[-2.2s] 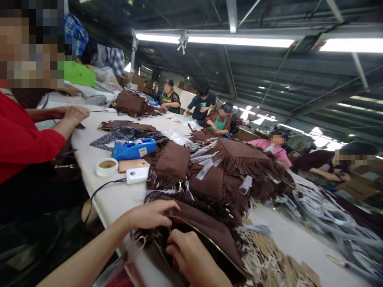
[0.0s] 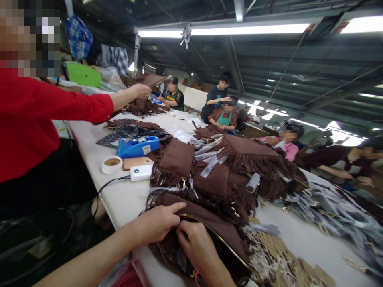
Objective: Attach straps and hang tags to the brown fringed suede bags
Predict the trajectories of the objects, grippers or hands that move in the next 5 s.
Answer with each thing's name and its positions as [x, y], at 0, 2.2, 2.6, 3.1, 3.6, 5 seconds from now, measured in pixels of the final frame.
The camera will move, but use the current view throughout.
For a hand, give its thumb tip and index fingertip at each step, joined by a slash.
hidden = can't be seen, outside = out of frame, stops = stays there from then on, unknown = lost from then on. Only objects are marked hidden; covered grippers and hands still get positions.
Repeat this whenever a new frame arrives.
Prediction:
brown fringed suede bag: [206, 235] [188, 211] [196, 222] [201, 226] [200, 228] [201, 230]
coiled plastic-wrapped strap: [184, 261] hidden [190, 249] [192, 250] [192, 251] [193, 256]
left hand: [169, 227]/[175, 235] [193, 218]/[189, 224] [182, 207]/[183, 215] [186, 215]/[187, 214] [182, 218]/[182, 219] [183, 219]/[186, 220]
right hand: [181, 231]/[174, 236] [193, 211]/[188, 212] [197, 211]/[192, 215] [190, 216]/[186, 222] [189, 219]/[185, 225] [188, 236]/[183, 221]

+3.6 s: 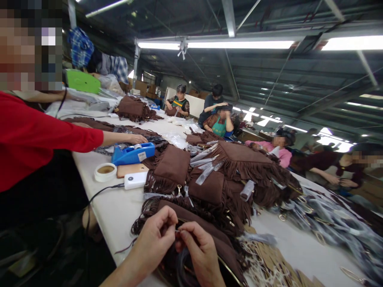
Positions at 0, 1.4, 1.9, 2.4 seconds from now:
brown fringed suede bag: [191, 239] [193, 242] [194, 246] [188, 245]
left hand: [174, 230]/[174, 230] [175, 230]/[178, 231] [168, 243]/[178, 252] [157, 258]/[167, 253]
right hand: [181, 230]/[177, 236] [180, 248]/[176, 232] unknown

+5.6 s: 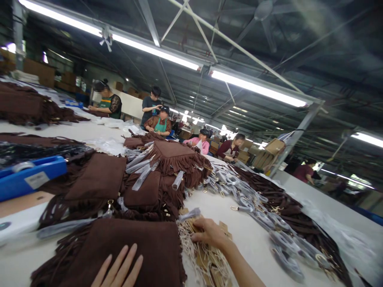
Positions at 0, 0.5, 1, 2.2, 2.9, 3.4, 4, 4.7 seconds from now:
brown fringed suede bag: hidden hidden [125, 255] [116, 270] [115, 257] [116, 250] [113, 252] [117, 250]
kraft paper hang tag: hidden hidden [213, 197] [108, 266] [113, 255] [106, 256] stops
right hand: [194, 238]/[196, 236] [198, 236]/[192, 227] [214, 198]/[212, 203] outside outside outside outside outside

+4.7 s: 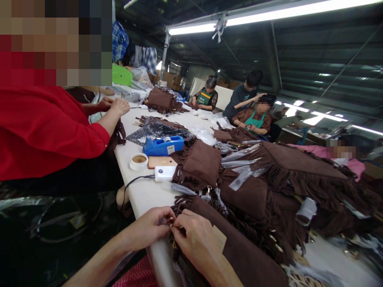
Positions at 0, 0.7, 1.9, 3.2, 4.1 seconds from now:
brown fringed suede bag: [232, 243] [230, 245] [235, 250] [235, 250] [238, 252]
left hand: [168, 232]/[175, 228] [165, 235]/[175, 224] [177, 230]/[176, 240] [175, 222]/[180, 220] [175, 223]/[180, 227]

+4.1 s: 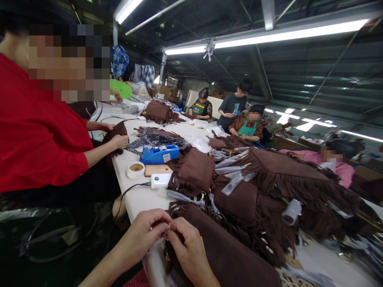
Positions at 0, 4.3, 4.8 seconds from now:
brown fringed suede bag: [224, 249] [292, 168] [292, 168]
left hand: [168, 225]/[173, 229] outside/[211, 238] [198, 230]/[196, 237]
right hand: [169, 231]/[167, 239] outside/[229, 286] unknown

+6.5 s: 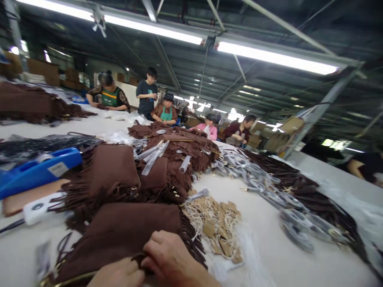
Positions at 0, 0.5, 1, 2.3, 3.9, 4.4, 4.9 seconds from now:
brown fringed suede bag: [129, 235] [120, 231] [107, 226] stops
coiled plastic-wrapped strap: hidden hidden hidden hidden [179, 214] [163, 226] [156, 225]
right hand: [143, 253]/[148, 254] [262, 229]/[269, 240] [262, 236]/[267, 240] [251, 228]/[258, 241] unknown

